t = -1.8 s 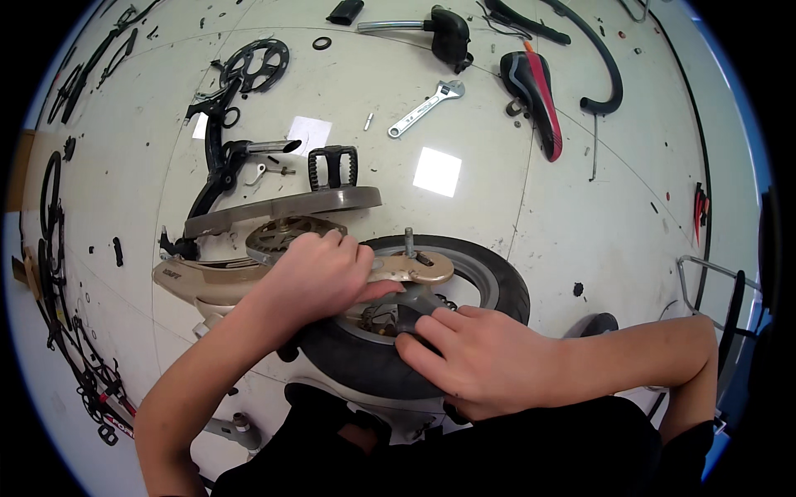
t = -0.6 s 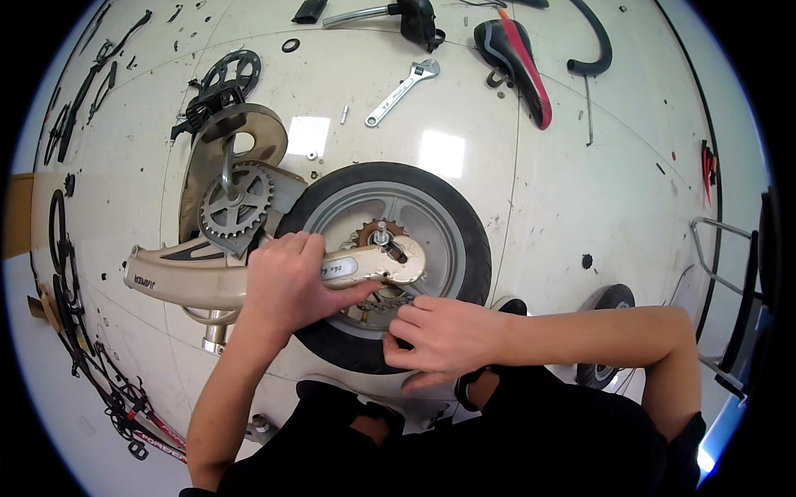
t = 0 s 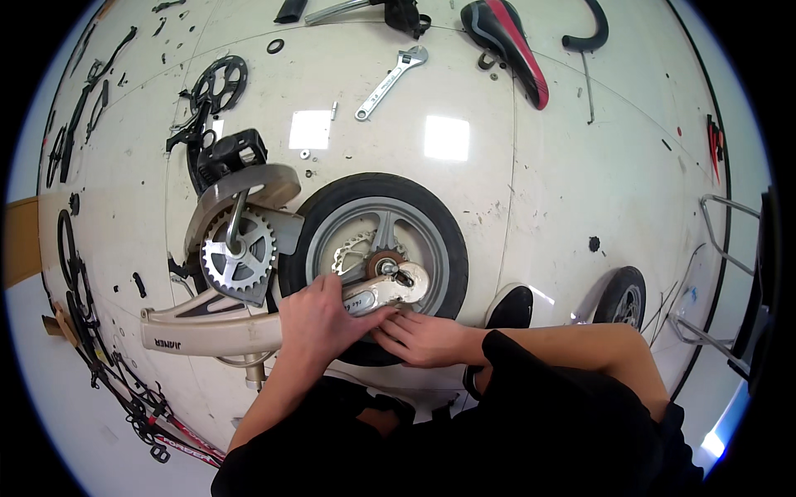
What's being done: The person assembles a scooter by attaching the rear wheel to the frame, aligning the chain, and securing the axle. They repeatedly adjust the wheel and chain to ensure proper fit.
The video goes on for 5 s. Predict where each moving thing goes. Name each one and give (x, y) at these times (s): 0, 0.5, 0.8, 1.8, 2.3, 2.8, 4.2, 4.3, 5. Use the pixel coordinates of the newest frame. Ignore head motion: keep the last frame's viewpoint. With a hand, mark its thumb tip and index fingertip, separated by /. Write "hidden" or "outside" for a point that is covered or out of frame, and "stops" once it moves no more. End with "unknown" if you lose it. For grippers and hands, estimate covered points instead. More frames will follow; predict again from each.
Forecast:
gold bike frame with crank and pedals: (255, 326) (253, 341) (255, 335) (252, 310) (247, 286) (243, 277) (238, 278) (237, 279) (275, 224)
rear wheel with black tire and gray rim: (376, 263) (368, 260) (379, 272) (380, 288) (374, 316) (367, 315) (361, 339) (358, 341) (377, 266)
left hand: (385, 310)/(336, 300) (379, 318)/(331, 314) (381, 314)/(335, 314) (338, 275)/(326, 303) (332, 275)/(316, 299) (346, 348)/(320, 304) (351, 351)/(317, 302) (353, 348)/(319, 304) (261, 229)/(256, 207)
right hand: (402, 350)/(378, 330) (399, 342)/(373, 324) (418, 365)/(380, 338) (366, 220)/(384, 203) (384, 251)/(395, 230) (347, 247)/(349, 228) (338, 260)/(356, 243) (339, 256)/(357, 243) (441, 362)/(426, 317)

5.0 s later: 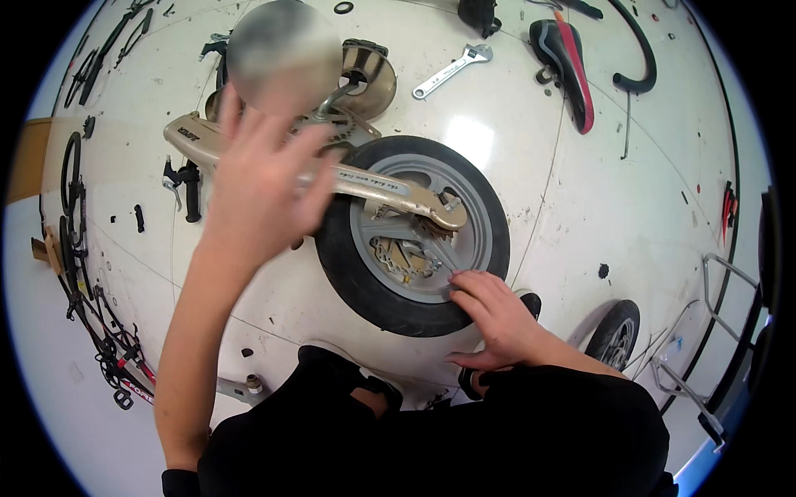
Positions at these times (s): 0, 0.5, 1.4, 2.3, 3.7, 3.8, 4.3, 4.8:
gold bike frame with crank and pedals: (317, 168) (285, 167) (278, 226) (273, 296) (275, 264) (277, 271) (282, 246) (280, 201)
rear wheel with black tire and gray rim: (413, 234) (415, 230) (425, 226) (429, 216) (425, 255) (425, 254) (429, 239) (443, 209)
left hand: (318, 157)/(321, 133) (225, 143)/(236, 150) (209, 231)/(223, 223) (213, 293)/(232, 276) (190, 232)/(208, 216) (191, 244)/(209, 225) (205, 238)/(216, 231) (188, 200)/(200, 199)
right hand: (457, 344)/(456, 293) (467, 195)/(498, 200) (478, 183)/(500, 172) (476, 181)/(509, 140) (494, 184)/(502, 178) (476, 153)/(479, 148) (480, 275)/(480, 224) (513, 268)/(499, 225)

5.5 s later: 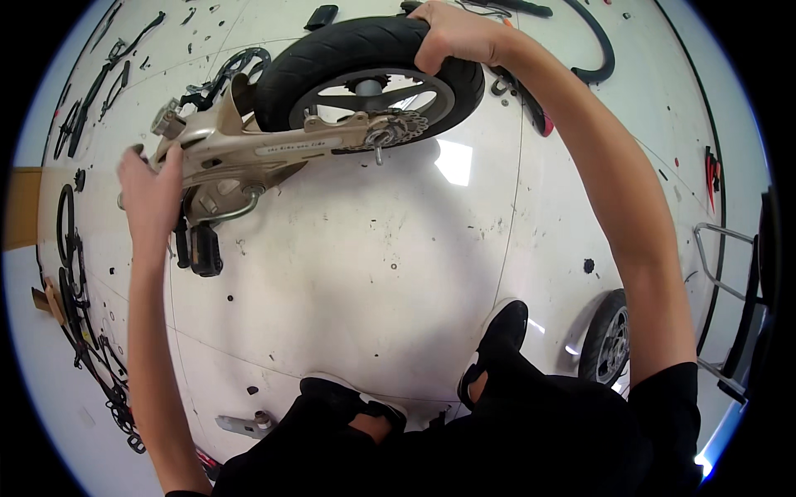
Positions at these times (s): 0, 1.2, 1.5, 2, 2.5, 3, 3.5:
gold bike frame with crank and pedals: (243, 152) (283, 151) (299, 147) (261, 148) (255, 142) (248, 153) (257, 154)
rear wheel with black tire and gray rim: (369, 84) (396, 85) (398, 85) (379, 78) (370, 80) (368, 91) (370, 92)
left hand: (172, 142)/(158, 142) (333, 87)/(331, 22) (335, 91)/(321, 26) (315, 95)/(323, 53) (294, 87)/(307, 71) stops
right hand: (434, 72)/(421, 64) (384, 164)/(367, 177) (380, 162)/(363, 178) (442, 115)/(477, 67) (425, 88)/(456, 64) (421, 105)/(453, 87) (462, 104)/(487, 87)

